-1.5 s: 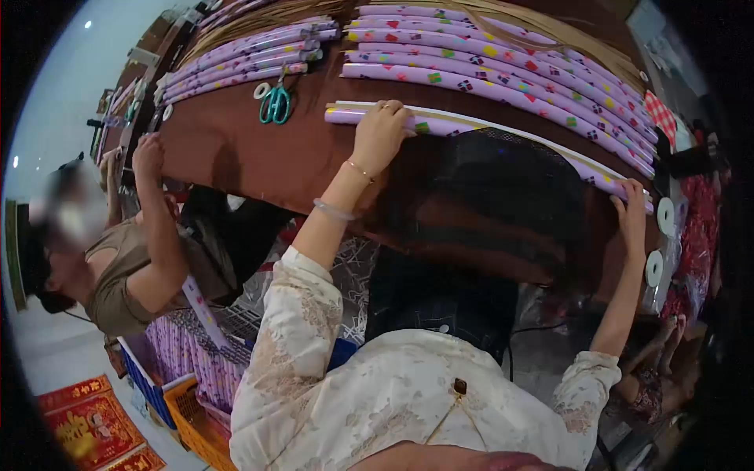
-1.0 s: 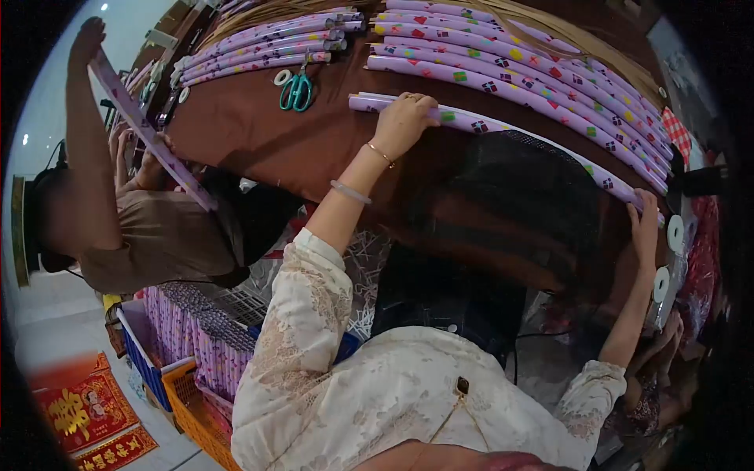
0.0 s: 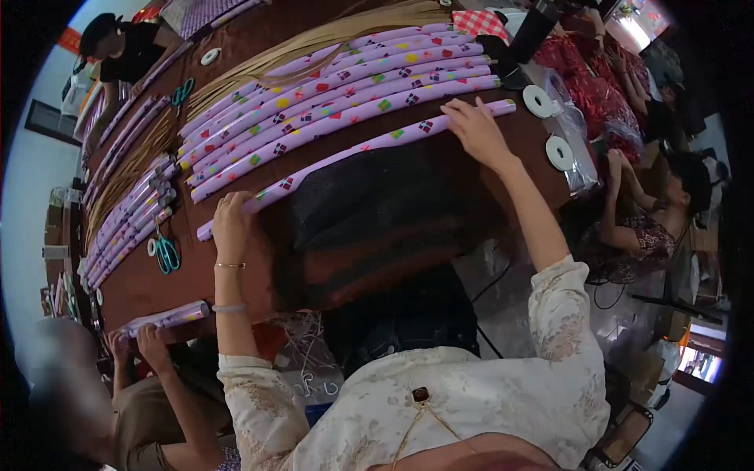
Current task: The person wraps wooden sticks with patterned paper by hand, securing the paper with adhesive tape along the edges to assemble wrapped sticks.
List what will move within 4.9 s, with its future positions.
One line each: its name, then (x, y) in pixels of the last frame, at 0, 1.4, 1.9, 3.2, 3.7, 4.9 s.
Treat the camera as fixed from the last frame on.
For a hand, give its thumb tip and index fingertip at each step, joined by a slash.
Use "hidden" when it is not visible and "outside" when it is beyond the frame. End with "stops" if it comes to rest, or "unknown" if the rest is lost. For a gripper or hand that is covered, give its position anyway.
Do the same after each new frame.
purple patterned paper roll: (353, 150) (346, 144) (344, 143) (328, 145) stops
left hand: (250, 207)/(249, 196) (250, 182)/(248, 173) (250, 178)/(247, 176) (254, 175)/(249, 173) (254, 175)/(249, 174) (257, 208)/(234, 182)
right hand: (452, 126)/(447, 109) (421, 117)/(421, 107) (395, 143)/(374, 123) (382, 140)/(351, 132) (388, 138)/(357, 135) (455, 112)/(429, 107)

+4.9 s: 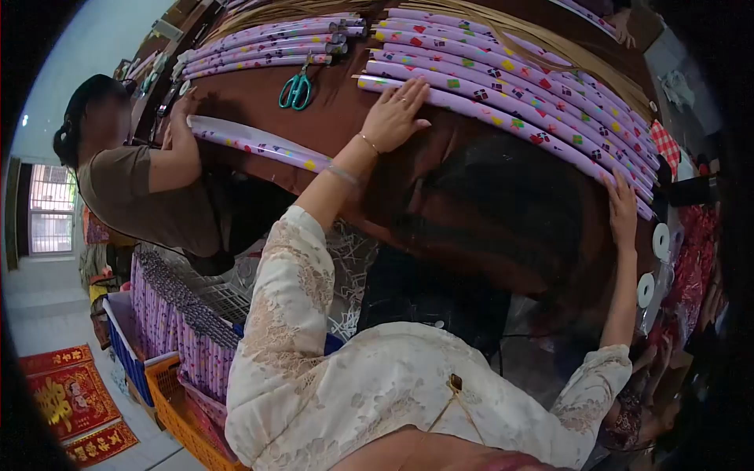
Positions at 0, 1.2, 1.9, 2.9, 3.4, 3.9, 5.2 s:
purple patterned paper roll: (516, 125) (526, 112) (546, 115) stops
left hand: (429, 122)/(427, 86) (416, 119)/(407, 98) (416, 120)/(408, 99) (416, 123)/(406, 105) (267, 275)/(263, 269) (269, 351)/(259, 354) (231, 365)/(229, 361)
right hand: (616, 194)/(605, 173) (608, 154)/(613, 136) (608, 184)/(608, 174) (429, 278)/(420, 281) (454, 259)/(454, 261) (345, 285)/(338, 276) (351, 193)/(333, 176)

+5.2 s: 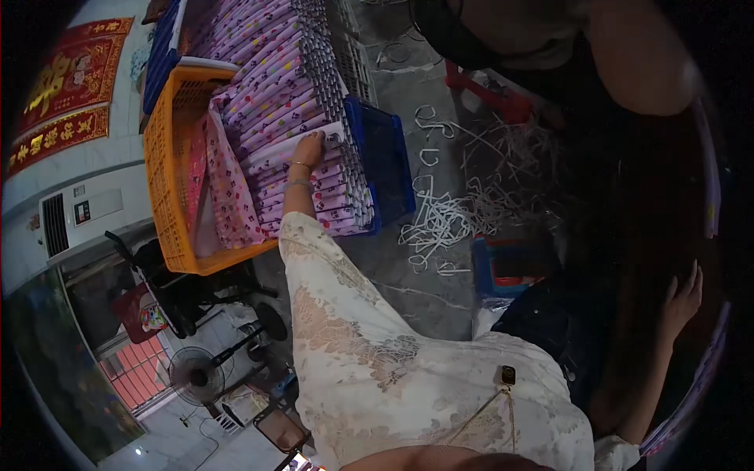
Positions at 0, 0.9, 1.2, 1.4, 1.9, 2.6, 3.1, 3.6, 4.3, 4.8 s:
purple patterned paper roll: (289, 150) (580, 309) (648, 350) (663, 389) hidden (690, 340) (678, 339) (677, 330) (676, 333) (676, 345)
left hand: (320, 144)/(322, 137) (618, 369)/(621, 364) (644, 411)/(646, 406) outside unknown
right hand: (682, 275)/(695, 259) (632, 395)/(649, 387) (642, 440)/(653, 446) unknown

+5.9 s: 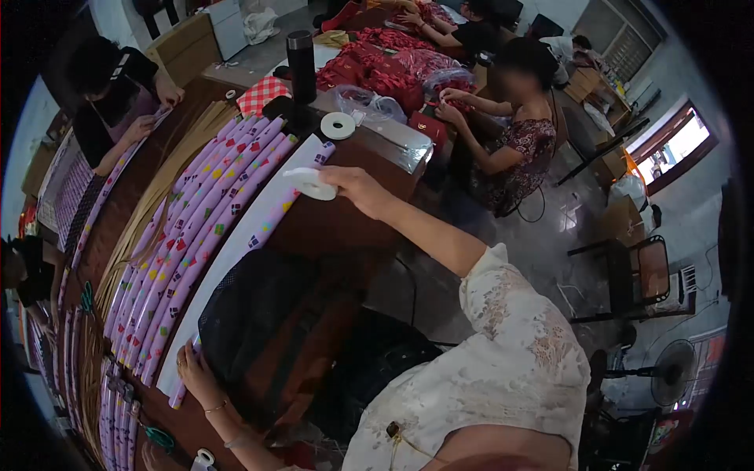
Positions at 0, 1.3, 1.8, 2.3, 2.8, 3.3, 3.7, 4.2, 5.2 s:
purple patterned paper roll: (233, 257) (217, 320) stops
white tape roll: (312, 184) (277, 309) (271, 363) (183, 299) (182, 312) (179, 312) (178, 313) (180, 311) (206, 231)
left hand: (198, 356)/(187, 341) (252, 324)/(255, 320) (222, 405)/(224, 402) (154, 385)/(156, 387) (162, 390)/(164, 393) stops
right hand: (326, 173)/(310, 173) (300, 295)/(293, 300) (255, 310)/(278, 346) (172, 276)/(191, 282) (182, 297)/(203, 287) (180, 312)/(199, 306) (179, 313)/(198, 306) (182, 312)/(197, 306) (252, 204)/(267, 200)

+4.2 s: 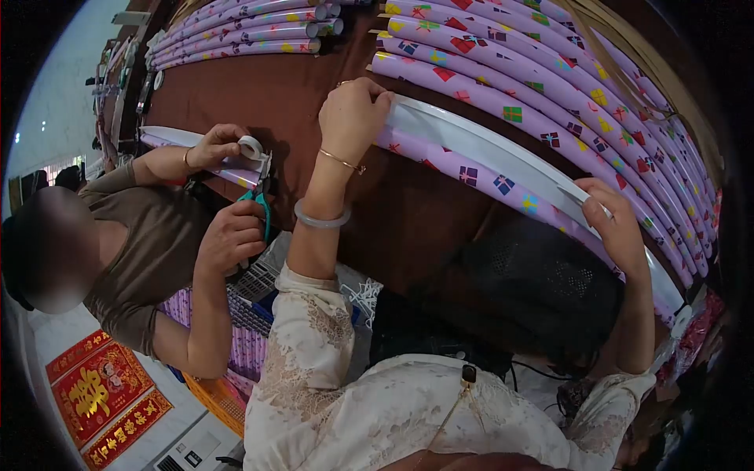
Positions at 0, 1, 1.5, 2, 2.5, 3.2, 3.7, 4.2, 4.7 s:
white tape roll: (584, 198) (669, 282) (670, 283) (666, 273) (666, 267) (663, 256) (659, 256) (655, 271) (650, 256)
right hand: (584, 202)/(579, 207) (662, 280)/(658, 285) (658, 269)/(660, 276) (656, 262)/(665, 273) (653, 261)/(663, 273) (652, 255)/(665, 266) (647, 253)/(658, 269) stops

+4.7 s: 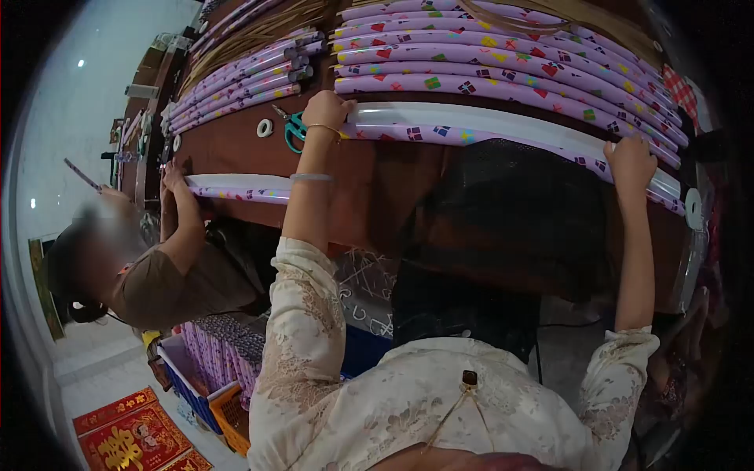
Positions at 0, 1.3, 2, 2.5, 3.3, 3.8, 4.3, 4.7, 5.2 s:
white tape roll: (616, 148) hidden hidden hidden hidden (688, 202) (689, 202) (691, 198) (685, 192)
left hand: (354, 105)/(344, 108) (489, 121)/(487, 117) (348, 100)/(353, 109) (454, 117)/(455, 107) (575, 147)/(581, 146) (562, 139)/(575, 138) (559, 137)/(578, 138) (567, 145)/(580, 145) (577, 147)/(591, 144)
right hand: (612, 144)/(627, 152) (611, 139)/(625, 148) (612, 139)/(624, 149) (613, 142)/(623, 148) (610, 144)/(635, 150) (671, 169)/(678, 190) (685, 187)/(688, 204) (680, 189)/(689, 201) (677, 182)/(691, 195)

